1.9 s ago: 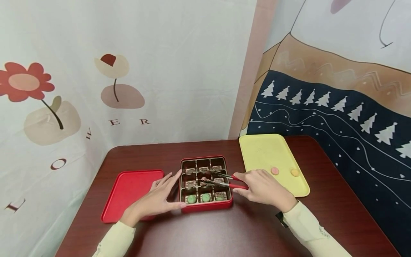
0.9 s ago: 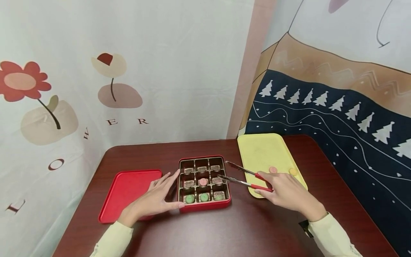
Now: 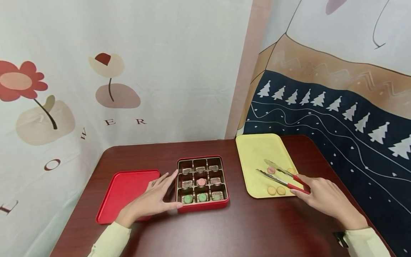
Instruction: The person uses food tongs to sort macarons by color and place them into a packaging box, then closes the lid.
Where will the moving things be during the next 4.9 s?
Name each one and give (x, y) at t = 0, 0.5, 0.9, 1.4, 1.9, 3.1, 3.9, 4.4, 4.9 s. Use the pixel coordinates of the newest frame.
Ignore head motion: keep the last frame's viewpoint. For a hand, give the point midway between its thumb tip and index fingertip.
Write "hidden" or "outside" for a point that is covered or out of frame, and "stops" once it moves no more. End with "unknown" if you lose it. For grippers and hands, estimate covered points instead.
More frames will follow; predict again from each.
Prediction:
metal tongs with red handles: (290, 181) (293, 180) (293, 182) (294, 181) (289, 176) (219, 168) (223, 177) (244, 177) (263, 180)
pink macaron: (271, 170) (271, 170) (271, 170) (272, 171) (268, 170) (199, 169) (187, 184) stops
right hand: (287, 185) (292, 186) (292, 188) (293, 187) (286, 181) (220, 174) (224, 182) (244, 182) (264, 186)

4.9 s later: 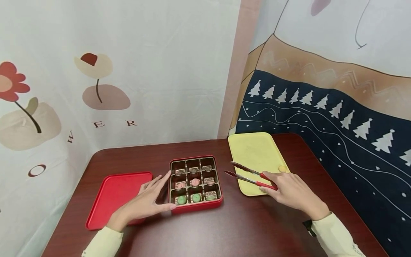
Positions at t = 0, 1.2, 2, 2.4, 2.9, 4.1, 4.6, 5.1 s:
metal tongs with red handles: (256, 178) (291, 178) (298, 180) (299, 181) (300, 182) (289, 177) (262, 166) (242, 163)
yellow macaron: (283, 168) (283, 168) (283, 168) (283, 168) (283, 169) (272, 166) (246, 158) (225, 155)
right hand: (257, 184) (291, 183) (298, 187) (299, 188) (297, 192) (285, 183) (260, 174) (240, 173)

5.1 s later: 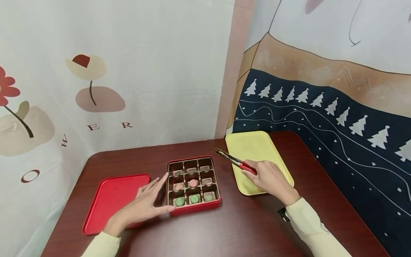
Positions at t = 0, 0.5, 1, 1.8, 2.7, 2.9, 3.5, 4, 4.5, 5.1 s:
metal tongs with red handles: (240, 163) (227, 165) (222, 165) (222, 169) (238, 170) (245, 172) (268, 180) (281, 187) (288, 191) (287, 190)
yellow macaron: (222, 155) (209, 158) (205, 160) (206, 168) stops
right hand: (238, 172) (225, 174) (221, 172) (222, 175) (239, 178) (246, 180) (268, 187) (279, 193) (287, 197) (285, 196)

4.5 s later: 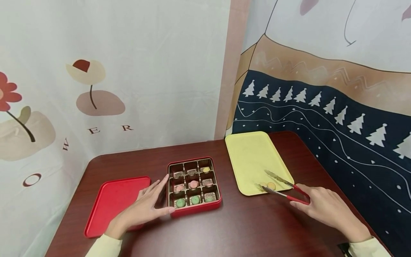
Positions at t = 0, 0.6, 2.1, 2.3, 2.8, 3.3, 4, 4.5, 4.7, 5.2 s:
metal tongs with red handles: (288, 190) (287, 189) (272, 176) (265, 171) (242, 165) (219, 165) (208, 168) (208, 169) (208, 170) (216, 173)
yellow macaron: (263, 186) (262, 185) (253, 167) (245, 162) (222, 158) (199, 160) (190, 165) (191, 167) (191, 168) (192, 172)
right hand: (287, 196) (285, 195) (273, 186) (265, 182) (241, 175) (218, 169) (209, 175) (209, 174) (209, 175) (216, 176)

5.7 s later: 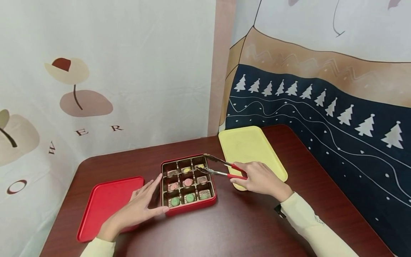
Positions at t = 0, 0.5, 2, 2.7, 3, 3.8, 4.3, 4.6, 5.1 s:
metal tongs with red handles: (226, 170) (247, 171) (292, 183) (294, 182) (294, 181) (290, 178) (269, 165) (253, 161) (224, 158)
yellow macaron: (266, 180) (266, 180) (266, 180) (271, 173) (272, 173) (269, 167) (249, 157) (233, 153) (204, 153)
right hand: (227, 176) (248, 178) (292, 188) (292, 188) (293, 187) (287, 184) (267, 172) (253, 169) (221, 164)

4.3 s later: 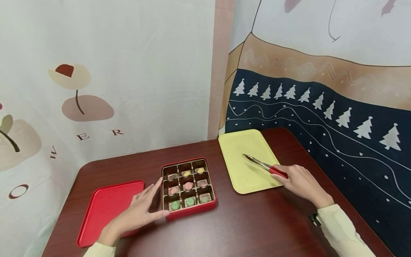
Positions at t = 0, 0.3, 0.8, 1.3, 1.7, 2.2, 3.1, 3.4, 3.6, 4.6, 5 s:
metal tongs with red handles: (268, 168) (253, 163) (224, 161) (203, 165) (193, 169) (188, 171) (191, 173) (194, 173) (197, 173) (258, 155) (279, 154)
yellow macaron: (249, 159) (233, 155) (204, 156) (182, 163) (174, 168) (171, 171) (172, 175) stops
right hand: (267, 174) (253, 172) (221, 167) (202, 169) (192, 173) (187, 174) (191, 177) (193, 176) (196, 177) (258, 162) (279, 164)

